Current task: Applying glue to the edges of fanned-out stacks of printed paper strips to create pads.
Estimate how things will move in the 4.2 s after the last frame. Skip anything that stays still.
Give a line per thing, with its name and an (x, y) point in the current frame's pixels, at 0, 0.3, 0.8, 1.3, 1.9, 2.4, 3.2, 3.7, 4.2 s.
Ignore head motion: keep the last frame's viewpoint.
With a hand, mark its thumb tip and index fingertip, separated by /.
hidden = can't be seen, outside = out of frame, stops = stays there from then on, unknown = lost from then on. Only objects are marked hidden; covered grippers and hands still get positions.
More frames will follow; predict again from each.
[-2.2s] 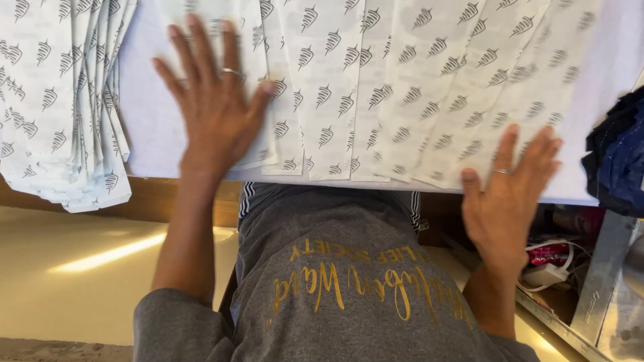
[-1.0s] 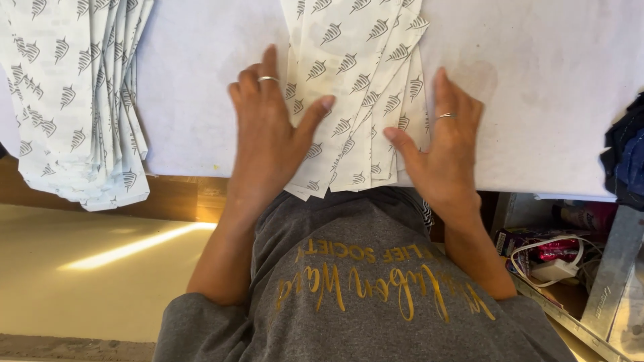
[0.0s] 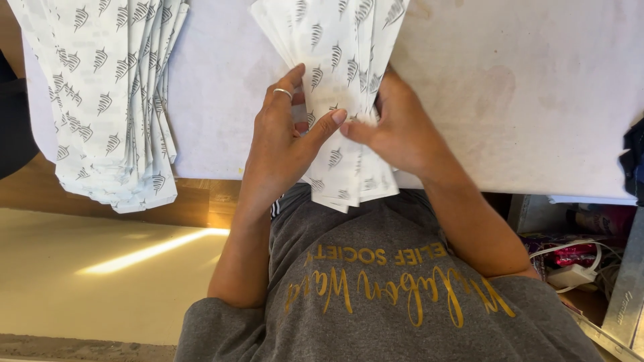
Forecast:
bundle of folded leaf-print paper sleeves: (340, 90) (351, 69) (344, 69) (401, 81) (436, 102) (453, 106) (445, 100) (441, 103) (446, 102)
left hand: (340, 112)/(300, 68) (344, 81)/(333, 51) (326, 70)/(335, 40) (364, 107)/(352, 76) (360, 102)/(332, 48) (383, 108)/(364, 46) (397, 103)/(376, 47) (397, 106)/(381, 52) (398, 107)/(383, 55)
right hand: (333, 125)/(340, 71) (367, 132)/(370, 56) (413, 133)/(419, 83) (459, 122)/(474, 111) (540, 125)/(541, 106) (588, 121)/(599, 110) (570, 117)/(573, 105) (553, 116)/(564, 115) (566, 112)/(568, 109)

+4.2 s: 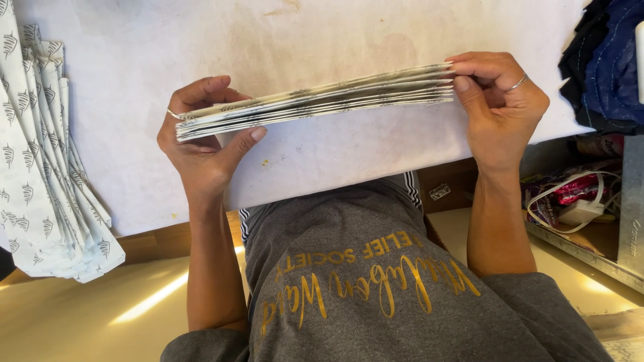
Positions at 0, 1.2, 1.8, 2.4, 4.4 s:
bundle of folded leaf-print paper sleeves: (317, 103) (321, 119) (262, 218) (198, 242) hidden
large pile of leaf-print paper sleeves: (38, 151) (38, 151) (38, 151) (38, 151) (92, 153)
left hand: (266, 125)/(223, 82) (263, 132)/(242, 119) (440, 310)/(415, 249) (388, 308)/(359, 301) (242, 91)/(189, 65)
right hand: (457, 71)/(456, 66) (433, 106)/(438, 101) (418, 258)/(438, 240) (468, 243)/(484, 210) (376, 5)/outside

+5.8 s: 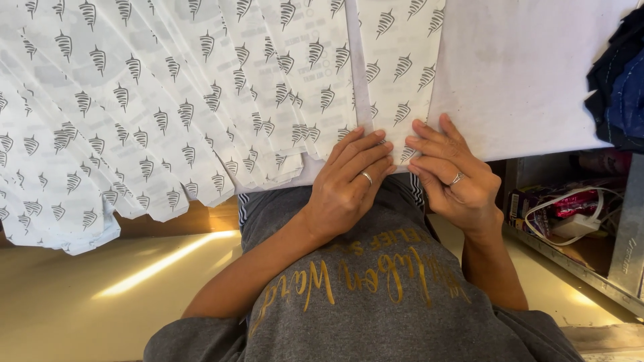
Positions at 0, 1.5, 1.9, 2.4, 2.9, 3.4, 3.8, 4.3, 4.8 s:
leaf-print paper sleeve: (401, 65) (560, 68) stops
leaf-print paper sleeve: (322, 70) (412, 73) (414, 76) (419, 69) (498, 63) (499, 71) stops
leaf-print paper sleeve: hidden (319, 71) (319, 71) (319, 71) (319, 71) (319, 71) (397, 59) (418, 73) (420, 77)
left hand: (398, 165)/(395, 157) (411, 170)/(410, 157) (412, 162)/(409, 159) (404, 154)/(426, 127) (459, 141)/(489, 115) (390, 129)/(411, 97) (414, 122)/(408, 82) (422, 166)/(419, 148) (416, 157)/(417, 152)
right hand: (406, 163)/(409, 159) (417, 170)/(423, 153) (422, 157)/(425, 159) (488, 143)/(493, 138) (533, 129)/(543, 112) (509, 134)/(527, 117) (465, 141)/(471, 123) (424, 166)/(430, 147) (430, 151)/(435, 154)

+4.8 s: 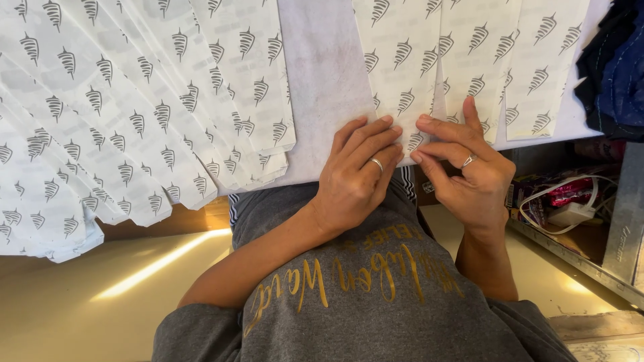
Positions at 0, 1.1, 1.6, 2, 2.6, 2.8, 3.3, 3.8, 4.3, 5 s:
leaf-print paper sleeve: (401, 68) (415, 60) (419, 65) stops
leaf-print paper sleeve: (256, 70) (256, 70) (315, 50) (354, 61) (357, 69) (357, 69) (358, 69) (358, 66) (352, 66) (355, 74)
left hand: (400, 152)/(400, 147) (417, 142)/(427, 116) (312, 124)/(329, 74) (391, 128)/(376, 91) (374, 154)/(369, 145) (375, 153)/(369, 145) (362, 147)/(372, 134) (373, 139)/(376, 120) (371, 142)/(376, 111) (318, 149)/(349, 108)
right hand: (415, 145)/(419, 148) (458, 132)/(463, 118) (424, 140)/(422, 126) (422, 141)/(420, 124) (388, 150)/(391, 151) (387, 145)/(391, 151) (385, 139)/(390, 141) (385, 149)/(396, 132) (408, 140)/(408, 125) (385, 143)/(384, 135)

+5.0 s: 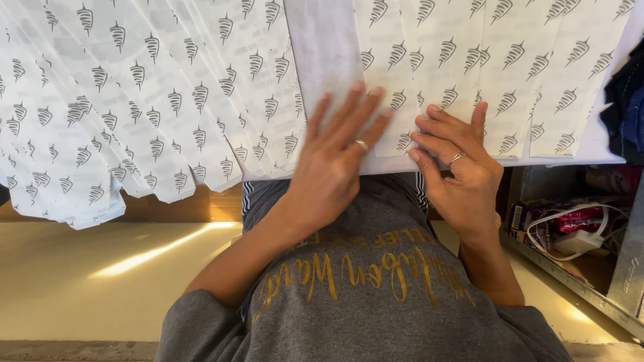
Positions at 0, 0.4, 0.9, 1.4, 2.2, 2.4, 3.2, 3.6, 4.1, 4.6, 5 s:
leaf-print paper sleeve: (270, 78) (324, 61) (337, 72) (334, 76) stops
left hand: (344, 144)/(382, 106) (343, 125)/(356, 82) (344, 139)/(347, 104) (347, 159)/(346, 135) (350, 167)/(345, 147) (348, 165)/(344, 147) (344, 165)/(341, 158) (343, 161)/(339, 162) (340, 152)/(336, 155) (340, 149)/(338, 148) (327, 142)/(336, 132)
right hand: (411, 144)/(412, 136) (414, 144)/(396, 131) (419, 141)/(395, 129) (360, 163)/(362, 145) (353, 166)/(356, 149) (355, 162)/(357, 151) (354, 162)/(358, 159) (352, 156)/(359, 163) (354, 151)/(359, 153) (352, 141)/(361, 150) (359, 141)/(357, 144)

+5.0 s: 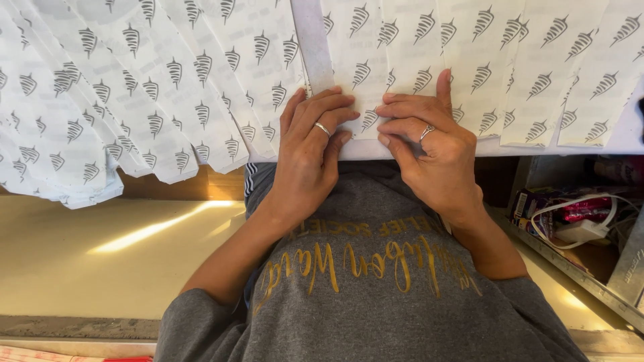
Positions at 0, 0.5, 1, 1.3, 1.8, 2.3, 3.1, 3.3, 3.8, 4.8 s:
large pile of leaf-print paper sleeves: (141, 80) (114, 89) (80, 89) (76, 88) (84, 96) (84, 96) (84, 96) (84, 96) (84, 96) (16, 107)
leaf-print paper sleeve: hidden hidden (139, 37) (123, 39) (305, 59) stops
left hand: (344, 126)/(356, 116) (311, 105)/(283, 53) (156, 90)/(154, 57) (164, 70)/(144, 72) (315, 87)/(305, 51) (324, 92)/(311, 48) (306, 139)/(301, 141) (305, 135)/(303, 137) (256, 133)/(277, 112) (43, 87)/(29, 58)
right hand: (379, 126)/(378, 130) (379, 130)/(374, 126) (378, 129)/(373, 126) (379, 129)/(374, 126) (381, 131)/(372, 126) (377, 132)/(362, 126) (321, 136)/(327, 140) (322, 131)/(328, 139) (327, 131)/(320, 131) (325, 132)/(319, 128)

